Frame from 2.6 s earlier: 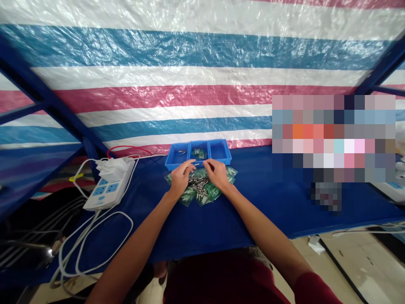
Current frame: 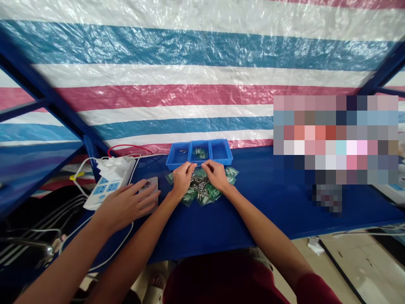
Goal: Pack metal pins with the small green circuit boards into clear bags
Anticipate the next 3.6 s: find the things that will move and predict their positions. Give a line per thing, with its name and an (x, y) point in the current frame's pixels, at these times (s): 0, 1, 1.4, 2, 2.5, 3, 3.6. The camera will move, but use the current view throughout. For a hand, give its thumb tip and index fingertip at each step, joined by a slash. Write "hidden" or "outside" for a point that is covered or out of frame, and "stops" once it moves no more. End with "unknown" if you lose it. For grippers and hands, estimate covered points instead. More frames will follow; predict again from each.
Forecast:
left hand: (136, 197)/(136, 191) (194, 166)/(192, 170) (198, 166)/(199, 166) (196, 166)/(199, 162) (198, 165)/(199, 168) (196, 163)/(193, 166) (197, 166)/(200, 161)

